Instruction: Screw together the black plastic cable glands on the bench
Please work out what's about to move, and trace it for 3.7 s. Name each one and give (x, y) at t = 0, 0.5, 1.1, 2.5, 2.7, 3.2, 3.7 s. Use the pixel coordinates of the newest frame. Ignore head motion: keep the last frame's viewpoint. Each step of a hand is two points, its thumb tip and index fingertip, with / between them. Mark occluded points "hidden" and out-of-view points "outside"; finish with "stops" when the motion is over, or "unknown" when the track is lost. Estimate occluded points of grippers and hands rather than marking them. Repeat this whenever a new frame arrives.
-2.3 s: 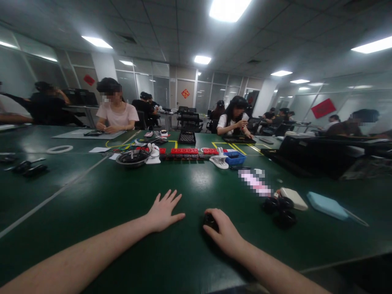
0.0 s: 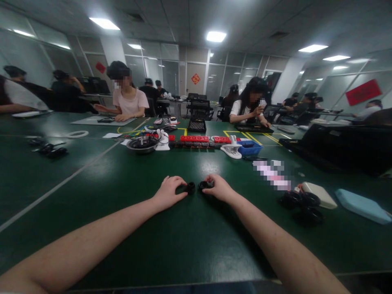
black plastic cable gland: (190, 188) (188, 189) (187, 206) (320, 218) (316, 209) (313, 207) hidden
right hand: (265, 188)/(267, 180) (255, 184)/(256, 174) (249, 212)/(245, 200) outside outside (389, 211)/(391, 207) (354, 183)/(346, 177)

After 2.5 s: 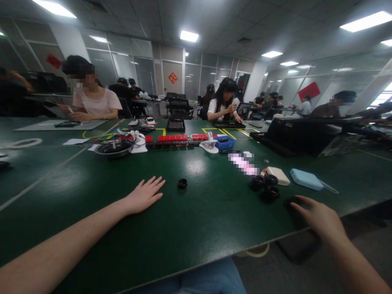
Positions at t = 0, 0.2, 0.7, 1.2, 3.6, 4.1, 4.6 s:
black plastic cable gland: (293, 203) (290, 195) (287, 194) hidden hidden hidden hidden
right hand: (358, 199)/(362, 197) (350, 190)/(355, 187) (344, 187)/(346, 184) (314, 167)/(310, 164) unknown

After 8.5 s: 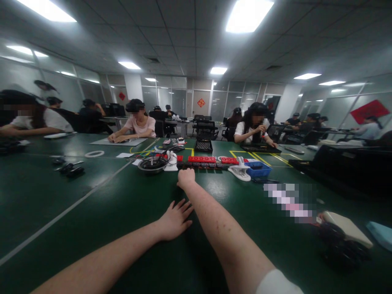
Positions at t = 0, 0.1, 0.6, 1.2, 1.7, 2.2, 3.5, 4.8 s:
black plastic cable gland: hidden (180, 183) (187, 183) stops
black plastic cable gland: (331, 234) (331, 234) (331, 234) (331, 234) (317, 225) (266, 213) hidden (214, 182)

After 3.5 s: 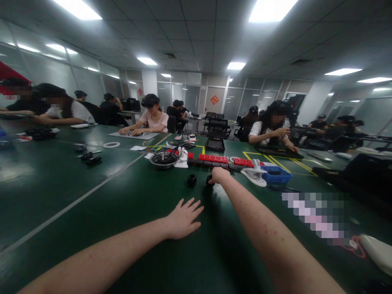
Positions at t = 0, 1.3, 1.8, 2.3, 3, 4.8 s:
black plastic cable gland: (364, 282) (364, 282) (348, 264) (327, 268) (195, 204) (233, 183)

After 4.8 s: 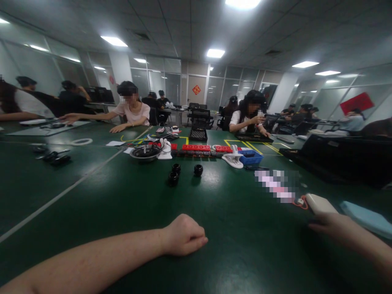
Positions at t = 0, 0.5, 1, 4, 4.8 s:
black plastic cable gland: hidden (298, 192) (293, 187) (324, 213) (333, 219)

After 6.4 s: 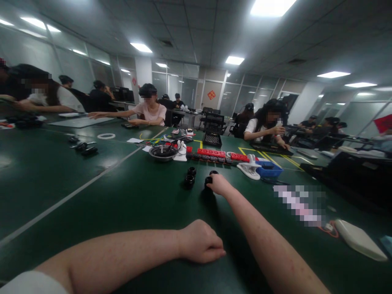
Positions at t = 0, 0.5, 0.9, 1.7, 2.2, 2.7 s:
black plastic cable gland: (189, 181) (189, 181) (196, 178) (201, 173) stops
black plastic cable gland: (241, 199) (214, 187) (218, 184) (221, 181) stops
left hand: (284, 253)/(279, 253) (257, 182)/(254, 165) (248, 163)/(244, 157) (256, 172)/(252, 158) stops

